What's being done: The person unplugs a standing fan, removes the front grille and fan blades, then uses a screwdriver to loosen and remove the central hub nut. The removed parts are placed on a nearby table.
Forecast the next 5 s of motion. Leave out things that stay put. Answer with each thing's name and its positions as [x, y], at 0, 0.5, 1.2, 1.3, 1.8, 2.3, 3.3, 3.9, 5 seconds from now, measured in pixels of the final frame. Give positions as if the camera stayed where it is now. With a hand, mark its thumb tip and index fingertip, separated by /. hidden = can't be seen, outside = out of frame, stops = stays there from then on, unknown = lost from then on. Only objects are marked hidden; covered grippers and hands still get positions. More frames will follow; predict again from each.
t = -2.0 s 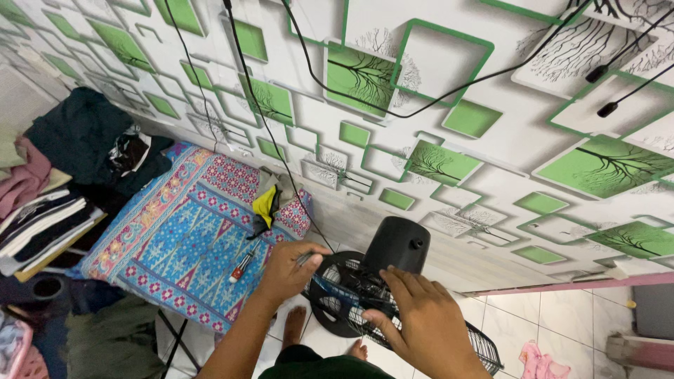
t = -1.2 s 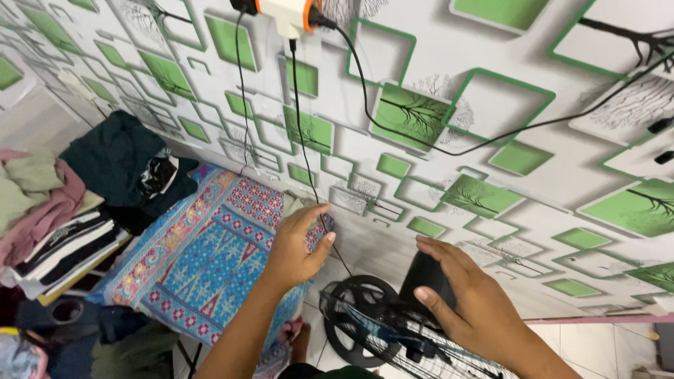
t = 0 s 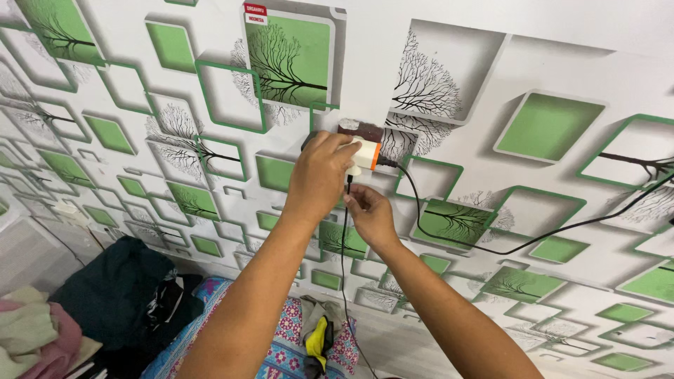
black power plug with cord: [350, 180] [345, 192] [345, 194] [348, 193] [351, 201] [494, 246] outside hidden hidden
left hand: [349, 165]/[357, 146] [344, 154]/[348, 155] [346, 152]/[348, 151] [345, 151]/[349, 150] [352, 149]/[354, 143] [446, 314]/[445, 300] outside outside outside
right hand: [346, 198]/[346, 191] [342, 187]/[337, 187] [342, 188]/[336, 187] [343, 190]/[336, 188] [349, 217]/[346, 219] [470, 273]/[460, 274] outside outside outside

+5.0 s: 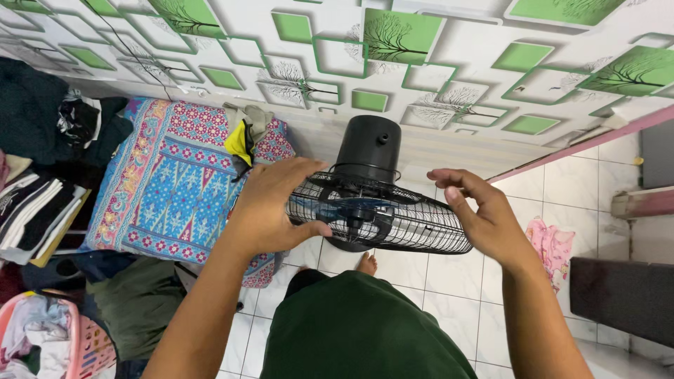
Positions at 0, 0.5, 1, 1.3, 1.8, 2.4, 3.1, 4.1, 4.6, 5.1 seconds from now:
black standing fan: [363, 181] [369, 172] [370, 166] [374, 164] [372, 164] [374, 162] [380, 163] [382, 168] stops
round black wire front grille: [369, 232] [362, 223] [362, 221] [364, 222] [364, 222] [363, 221] [370, 213] [370, 219] [374, 228] [371, 222]
blue fan blades: [358, 208] [365, 197] [370, 189] [372, 187] [368, 184] [374, 182] [371, 184] [369, 190] [364, 193] [366, 196]
left hand: [331, 237]/[323, 165] [331, 234]/[334, 168] [331, 232]/[335, 173] [332, 230]/[335, 172] [331, 229]/[334, 172] [364, 234]/[374, 176] [374, 230]/[380, 179] [374, 240]/[379, 186] [371, 242]/[377, 192] [373, 240]/[380, 191]
right hand: [445, 189]/[434, 176] [377, 227]/[403, 207] [369, 218]/[402, 200] [372, 213]/[407, 189] [370, 216]/[406, 191] [375, 211]/[406, 190] [481, 230]/[486, 221] [485, 239]/[484, 235] [441, 239]/[429, 229] [436, 219]/[428, 228]

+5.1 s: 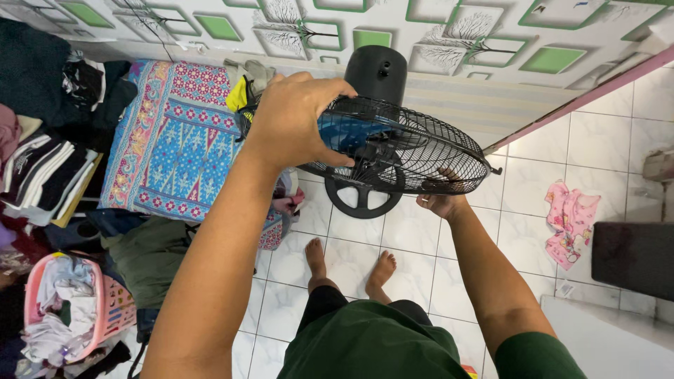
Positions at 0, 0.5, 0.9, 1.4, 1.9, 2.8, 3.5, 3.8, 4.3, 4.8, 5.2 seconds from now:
black standing fan: [371, 103] [370, 106] [361, 96] [348, 99] [339, 103] [345, 120] [337, 115] [327, 110] [347, 113] [367, 123] [362, 126]
round black wire front grille: [369, 171] [370, 174] [372, 169] [338, 168] [320, 176] [337, 202] [319, 183] [306, 170] [325, 162] [348, 169] [343, 168]
blue fan blades: [360, 139] [358, 140] [347, 133] [338, 132] [325, 144] [333, 160] [312, 156] [298, 146] [317, 144] [336, 153] [333, 153]
black blade hub nut: hidden hidden hidden hidden hidden hidden hidden hidden [339, 165] [359, 170] [354, 171]
left hand: [348, 161]/[351, 100] [346, 161]/[349, 98] [349, 162]/[348, 101] [347, 166]/[344, 96] [345, 168]/[343, 95] [347, 180]/[323, 106] [254, 135]/[242, 123] [259, 136]/[241, 123] [251, 129]/[263, 128] [287, 152]/[295, 152] [279, 145]/[294, 150]
right hand: [440, 167]/[430, 176] [440, 171]/[433, 170] [437, 168]/[416, 168] [504, 177]/[507, 166] [364, 126]/[364, 113] [360, 185]/[376, 118] [354, 179]/[373, 120] [351, 171]/[367, 112] [364, 166]/[381, 100] [367, 169]/[382, 106] [364, 170]/[381, 110]

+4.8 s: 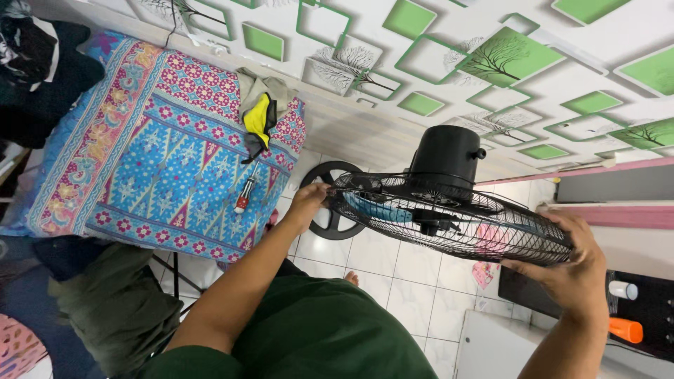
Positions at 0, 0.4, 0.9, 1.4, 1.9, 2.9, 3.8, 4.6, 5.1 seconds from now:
black standing fan: [440, 187] [439, 190] [437, 186] [435, 183] [428, 165] stops
round black wire front grille: [434, 234] [435, 235] [430, 236] [422, 231] [417, 240] [403, 247] [380, 300] [291, 311] [212, 276]
blue fan blades: [423, 217] [426, 219] [427, 219] [427, 217] [421, 203] stops
black blade hub nut: [428, 230] [428, 231] [428, 231] [425, 230] [416, 215] stops
left hand: [324, 188]/[331, 188] [323, 182]/[334, 188] [314, 181]/[330, 183] [312, 183]/[324, 179] [312, 195]/[331, 191] [320, 211]/[332, 214] [296, 284]/[324, 271] outside/[170, 378] outside
right hand: [506, 259]/[544, 215] [505, 261]/[545, 219] [502, 263]/[544, 220] [483, 259]/[592, 244] [498, 289]/[576, 271] [545, 273]/[520, 263] [521, 303]/[493, 289] [395, 306]/[385, 280] [318, 335]/[318, 292]

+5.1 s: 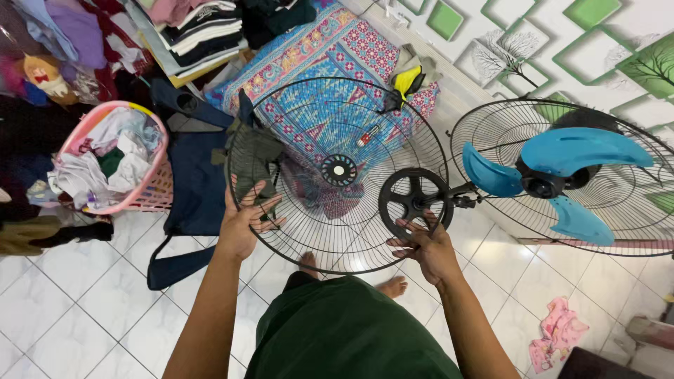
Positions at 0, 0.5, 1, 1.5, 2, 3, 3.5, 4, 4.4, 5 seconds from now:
round black wire front grille: [338, 172] [346, 154] [338, 95] [318, 60] [315, 67] [324, 66] stops
blue fan blades: [548, 177] [548, 177] [548, 177] [548, 177] [548, 177] [548, 177] [548, 177] [548, 177] [537, 196] [523, 193]
black blade hub nut: [539, 187] [539, 187] [539, 187] [539, 187] [539, 187] [539, 187] [539, 187] [539, 187] [523, 204] [521, 205]
left hand: [255, 208]/[233, 175] [254, 187]/[255, 172] [284, 144]/[275, 133] [292, 107]/[281, 101] [288, 115]/[287, 121] [371, 165]/[374, 161] [447, 211]/[451, 201] [513, 208]/[502, 205] [518, 205]/[503, 211] [524, 207]/[511, 217]
right hand: [414, 235]/[423, 209] [421, 212]/[432, 190] [379, 167]/[384, 158] [379, 138]/[379, 129] [378, 141]/[379, 136] [424, 210]/[426, 199] [511, 246]/[513, 234] [601, 244]/[617, 231] [592, 245]/[591, 235] [546, 223]/[560, 212]

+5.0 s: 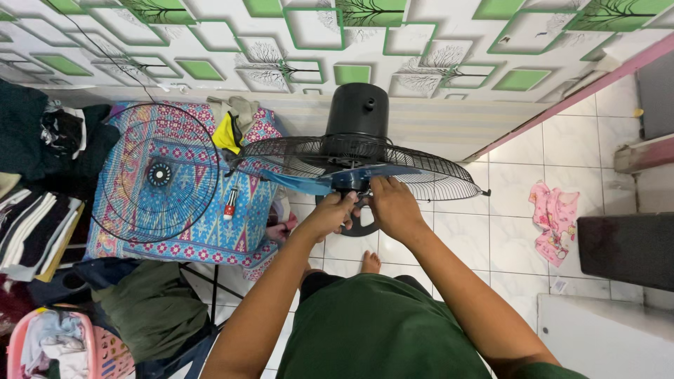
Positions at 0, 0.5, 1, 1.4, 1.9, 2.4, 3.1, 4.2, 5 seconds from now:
left hand: [353, 194]/[357, 205] [353, 191]/[352, 207] [344, 207]/[338, 208] [310, 201]/[293, 185] [325, 188]/[326, 160] [331, 183]/[336, 163] [333, 185]/[335, 170] [340, 191]/[339, 178] [340, 193]/[338, 182]
right hand: [369, 202]/[373, 184] [364, 197]/[371, 185] [365, 194]/[371, 190] [359, 194]/[366, 189] [341, 193]/[344, 201] [344, 185]/[344, 201] [353, 186]/[350, 203] [365, 195]/[351, 208] [366, 200]/[357, 203]

